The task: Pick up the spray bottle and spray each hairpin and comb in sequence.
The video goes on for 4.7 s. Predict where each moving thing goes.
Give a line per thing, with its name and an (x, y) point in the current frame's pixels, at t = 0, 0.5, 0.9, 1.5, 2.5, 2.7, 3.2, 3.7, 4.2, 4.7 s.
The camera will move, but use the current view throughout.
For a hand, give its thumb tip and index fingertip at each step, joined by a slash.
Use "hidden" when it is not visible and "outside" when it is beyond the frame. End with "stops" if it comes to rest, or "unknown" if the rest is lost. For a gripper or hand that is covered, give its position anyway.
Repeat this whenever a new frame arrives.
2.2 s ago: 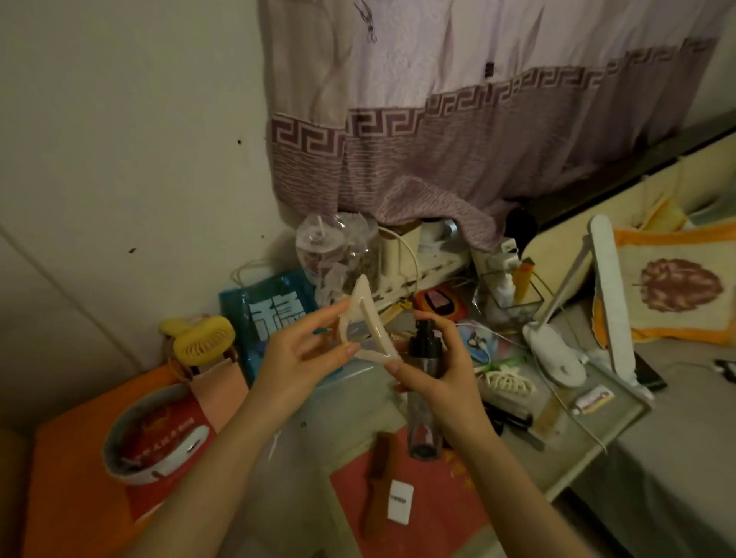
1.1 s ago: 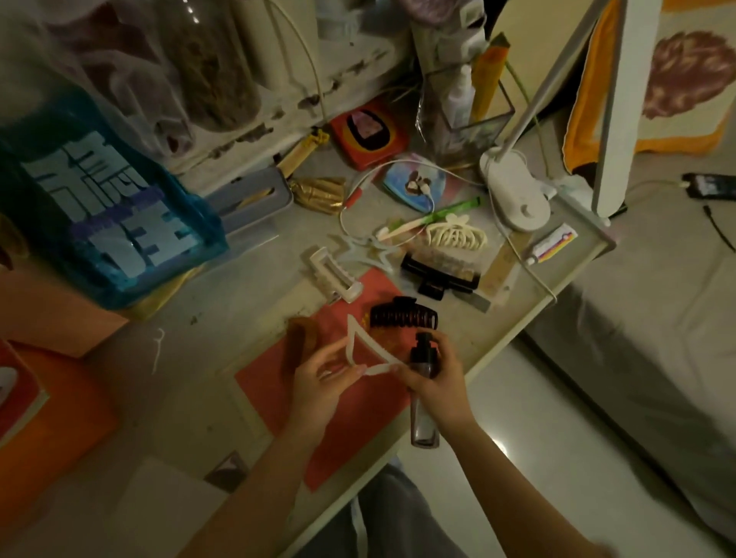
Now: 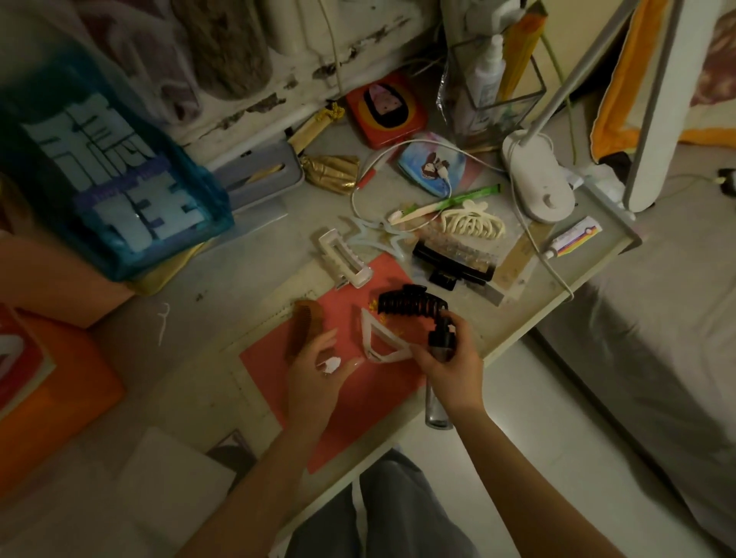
white triangular hair claw clip: (382, 341) (360, 338) (359, 338) (341, 341) hidden hidden hidden hidden hidden hidden
clear spray bottle with black nozzle: (440, 374) (386, 379) (387, 384) (367, 394) hidden hidden hidden hidden hidden hidden
wooden comb: (305, 334) (301, 349) (306, 349) (282, 339) outside hidden hidden hidden hidden hidden
left hand: (360, 360)/(344, 331) (316, 389)/(291, 365) (307, 399)/(287, 366) (266, 388)/(261, 371) unknown
right hand: (413, 344)/(438, 309) (358, 362)/(367, 322) (358, 366)/(370, 326) (335, 366)/(353, 325) unknown

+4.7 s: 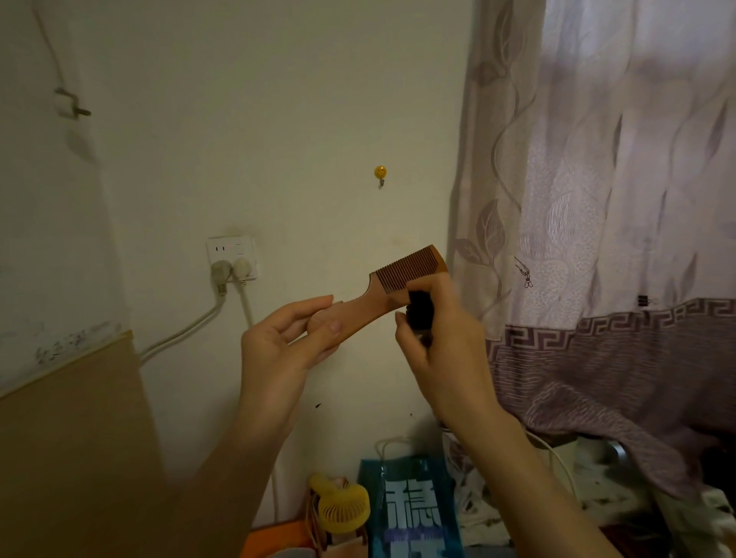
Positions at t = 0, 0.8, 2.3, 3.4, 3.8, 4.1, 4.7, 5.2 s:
clear spray bottle with black nozzle: (428, 343) (491, 352) (523, 385) (537, 399) (507, 387) (469, 377) (519, 397) (525, 416)
wooden comb: (377, 298) (379, 308) (424, 355) (412, 355) (403, 353) (401, 357) stops
left hand: (338, 323)/(334, 296) (338, 334)/(332, 308) (384, 384)/(378, 343) (369, 380)/(356, 324) (364, 378)/(353, 323) (368, 383)/(354, 325) stops
right hand: (394, 314)/(405, 290) (459, 305)/(475, 286) (507, 334)/(517, 312) (501, 359)/(535, 306) (471, 346)/(489, 295) (428, 350)/(442, 319) (481, 349)/(495, 323) (486, 366)/(501, 353)

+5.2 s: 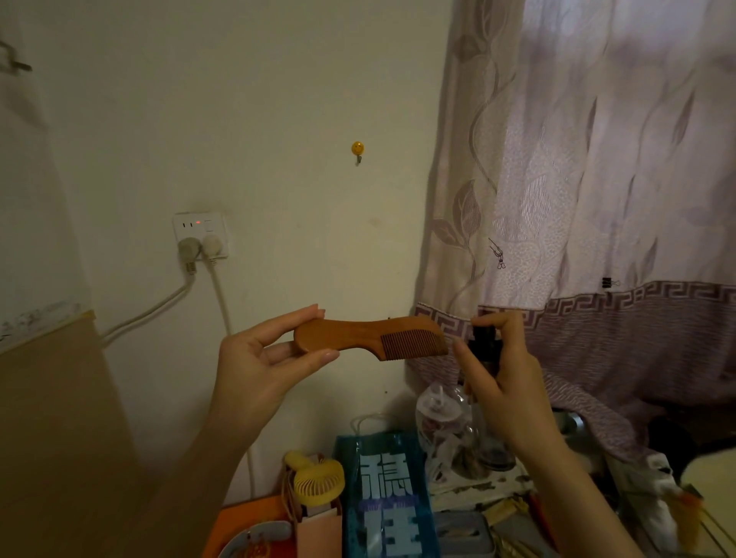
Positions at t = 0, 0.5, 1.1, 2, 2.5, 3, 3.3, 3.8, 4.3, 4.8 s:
clear spray bottle with black nozzle: (490, 391) (498, 412) outside outside outside outside outside outside outside outside
wooden comb: (371, 337) (382, 361) (432, 475) outside outside outside outside stops
left hand: (333, 363)/(321, 308) (336, 385)/(327, 331) (392, 487)/(386, 441) outside outside outside outside outside outside outside
right hand: (455, 344)/(470, 331) (459, 387)/(495, 318) (506, 510)/(532, 456) outside outside outside outside outside outside outside

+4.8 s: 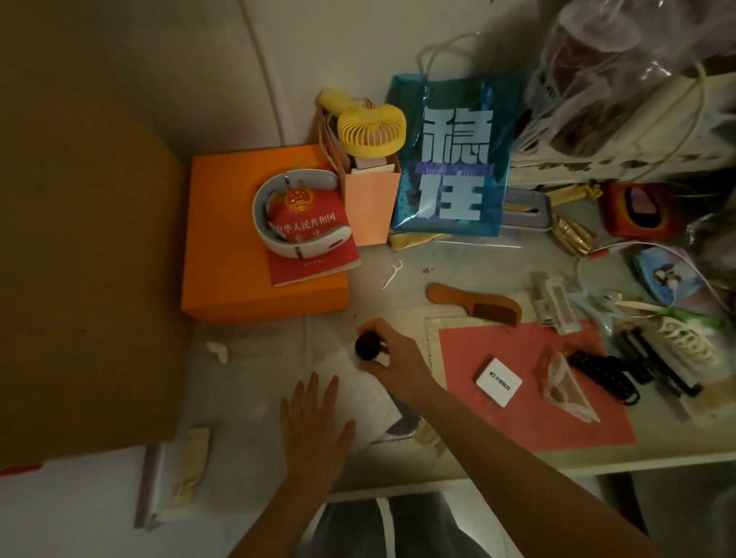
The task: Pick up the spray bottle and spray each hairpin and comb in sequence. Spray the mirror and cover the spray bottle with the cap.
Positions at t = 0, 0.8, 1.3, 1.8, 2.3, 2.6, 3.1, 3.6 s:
white folding compact mirror: (498, 382) (498, 382) (498, 382) (503, 378) (511, 368) (536, 368) (565, 345) (586, 324)
left hand: (356, 407)/(337, 402) (424, 481)/(420, 419) (440, 446)/(440, 393) (463, 414)/(465, 367) (538, 414)/(523, 342) (564, 395)/(540, 331) (571, 391)/(570, 297) (552, 357)/(568, 262)
right hand: (357, 362)/(360, 336) (467, 403)/(486, 361) (498, 398)/(515, 355) (496, 392)/(511, 360) (518, 383)/(505, 364) (540, 380)/(512, 360) (577, 353)/(535, 327) (672, 364)/(590, 283)

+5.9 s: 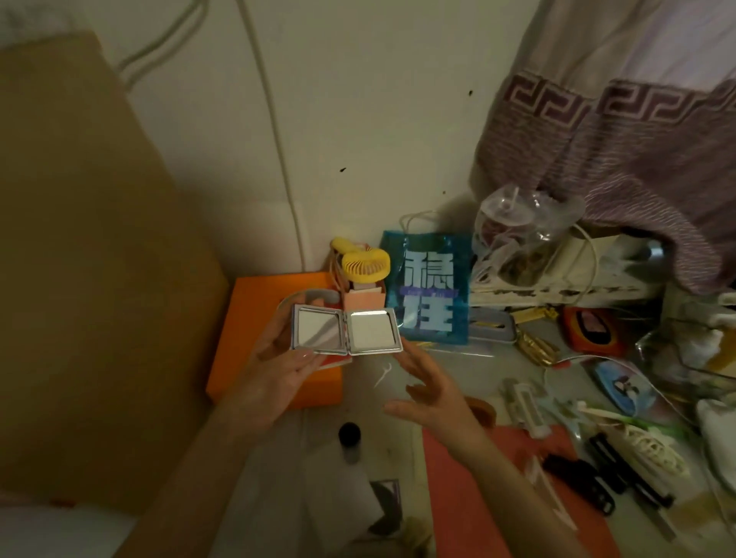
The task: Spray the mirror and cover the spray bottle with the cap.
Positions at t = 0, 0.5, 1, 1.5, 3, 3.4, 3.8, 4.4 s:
clear spray bottle with black nozzle: (350, 443) (350, 443) (352, 440) (395, 382) (668, 162) outside outside outside
white folding compact mirror: (346, 331) (306, 372) (297, 379) (329, 324) (508, 22) outside outside outside
left hand: (307, 368)/(326, 352) (285, 390)/(275, 353) (278, 389)/(269, 360) (305, 337)/(305, 306) (476, 23)/outside outside outside outside
right hand: (379, 409)/(397, 337) (344, 456)/(357, 408) (341, 448)/(346, 425) (399, 371)/(399, 357) (667, 93)/outside outside outside outside

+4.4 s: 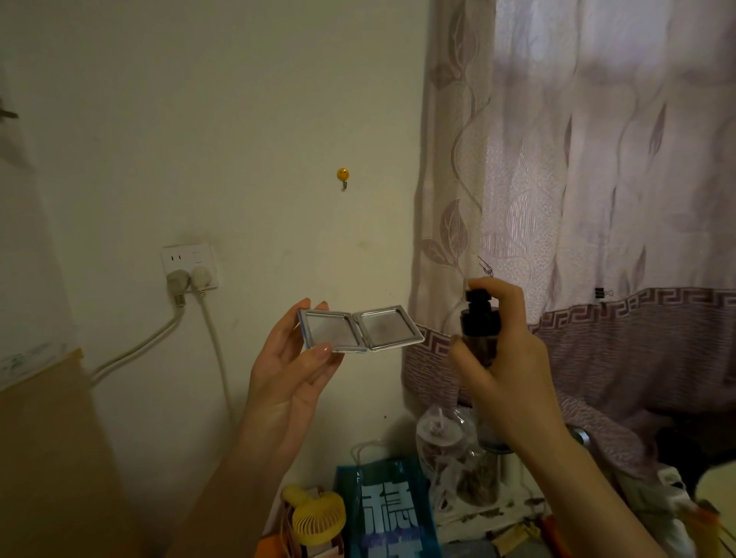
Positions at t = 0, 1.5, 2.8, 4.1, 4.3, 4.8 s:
clear spray bottle with black nozzle: (485, 362) (454, 494) outside outside stops
white folding compact mirror: (360, 330) (323, 435) outside outside outside outside
left hand: (336, 359)/(318, 302) (302, 452)/(282, 411) outside outside outside outside
right hand: (449, 338)/(460, 297) (436, 451)/(433, 400) outside outside outside outside

